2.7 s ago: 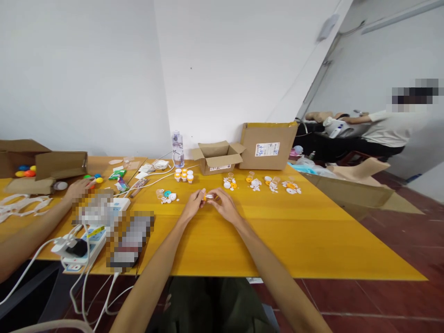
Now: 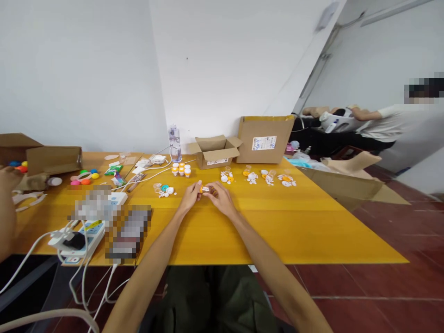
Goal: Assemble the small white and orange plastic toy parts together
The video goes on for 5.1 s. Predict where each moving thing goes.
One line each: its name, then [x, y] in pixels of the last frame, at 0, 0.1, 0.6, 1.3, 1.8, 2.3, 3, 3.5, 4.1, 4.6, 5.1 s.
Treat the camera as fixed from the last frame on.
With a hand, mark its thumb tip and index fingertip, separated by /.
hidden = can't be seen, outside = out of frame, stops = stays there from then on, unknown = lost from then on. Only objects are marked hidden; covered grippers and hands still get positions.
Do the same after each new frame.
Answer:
white and orange cup-shaped toy: [204, 190] [206, 190] [206, 189] [206, 198] [207, 199] [206, 200] stops
left hand: [204, 180]/[202, 192] [204, 180]/[204, 191] [206, 182]/[202, 195] [207, 190]/[204, 198] [209, 193]/[205, 199] [206, 190]/[202, 200] stops
right hand: [205, 193]/[203, 191] [204, 192]/[204, 191] [205, 192]/[205, 192] [205, 197]/[206, 202] [206, 197]/[207, 202] [205, 202]/[204, 199] [206, 203]/[202, 201] [204, 202]/[204, 197] [206, 204]/[203, 200] stops

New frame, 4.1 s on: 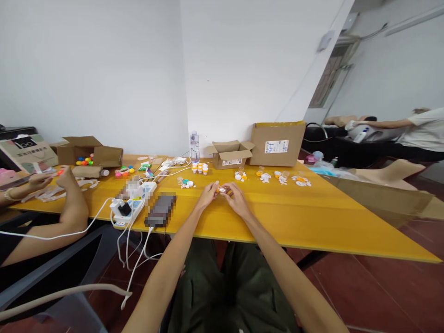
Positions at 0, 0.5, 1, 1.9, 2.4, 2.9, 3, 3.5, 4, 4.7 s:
right hand: [222, 193]/[219, 190] [220, 190]/[220, 191] [221, 192]/[218, 190] [222, 187]/[224, 197] [221, 190]/[221, 190] [222, 187]/[224, 196] [222, 186]/[225, 197] [219, 191]/[220, 190] stops

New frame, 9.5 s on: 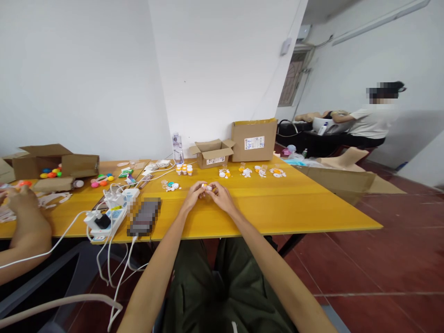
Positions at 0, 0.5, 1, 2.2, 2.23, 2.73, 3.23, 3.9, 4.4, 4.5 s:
white and orange cup-shaped toy: [207, 188] [207, 188] [208, 187] [207, 189] [207, 189] [212, 187] [197, 177] [196, 174] stops
left hand: [207, 186]/[207, 185] [207, 185]/[206, 190] [206, 182]/[205, 187] [209, 188]/[205, 185] [210, 189]/[205, 185] [207, 188]/[203, 185] [195, 185]/[196, 187] [200, 192]/[202, 195] [203, 196]/[205, 198] [204, 196]/[206, 198]
right hand: [206, 191]/[207, 190] [207, 191]/[207, 189] [207, 191]/[206, 189] [207, 194]/[207, 192] [207, 194]/[207, 193] [207, 192]/[210, 193] [193, 183]/[196, 183] [195, 181]/[197, 175] [204, 165]/[207, 161] [204, 165]/[206, 161]

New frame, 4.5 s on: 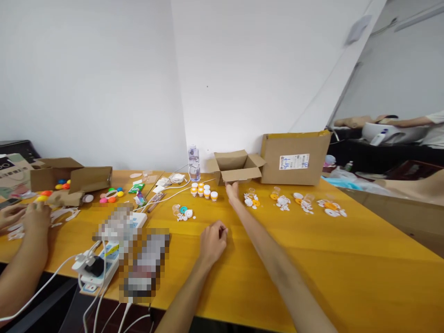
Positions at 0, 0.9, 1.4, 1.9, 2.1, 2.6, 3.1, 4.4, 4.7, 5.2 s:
bunch of small white and clear toy parts: [251, 200] [251, 200] [251, 200] [250, 199] [249, 199] [246, 212] [245, 221] [245, 218] stops
orange plastic disc: [257, 203] [257, 203] hidden hidden hidden hidden hidden [254, 228] stops
left hand: [224, 230]/[226, 234] [225, 230]/[229, 230] [231, 226]/[232, 217] [238, 220]/[234, 207] [243, 219]/[236, 202] [247, 216]/[240, 200] [243, 221]/[239, 205] [237, 227]/[235, 223] [234, 221]/[234, 218] [234, 223]/[236, 220]
right hand: [224, 182]/[226, 177] [226, 201]/[220, 198] [241, 190]/[245, 183] [240, 191]/[242, 188] [239, 195]/[240, 192] [238, 209]/[234, 204] [236, 213]/[235, 208] [248, 215]/[253, 218] [247, 216]/[250, 218] [251, 213]/[254, 215]

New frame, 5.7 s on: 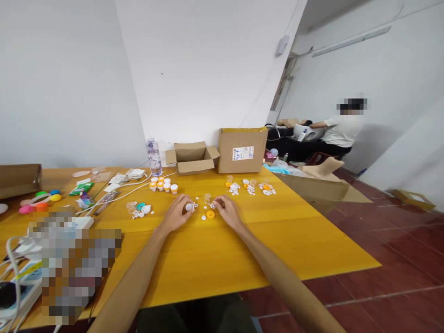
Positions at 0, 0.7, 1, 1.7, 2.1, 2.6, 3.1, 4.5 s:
orange plastic disc: [210, 215] [209, 213] [207, 213] [201, 214] [198, 218] [199, 219] stops
left hand: [192, 208]/[194, 206] [189, 209]/[197, 206] [190, 211]/[199, 210] [190, 210]/[195, 210] [189, 209]/[195, 207] [189, 210]/[196, 207] [191, 208]/[197, 206] [201, 222]/[204, 218]
right hand: [213, 202]/[211, 204] [205, 215]/[203, 213] [205, 215]/[200, 214] [201, 216]/[198, 217] [198, 222]/[196, 218] [198, 222]/[195, 222] [201, 218]/[198, 222] [206, 211]/[202, 215]

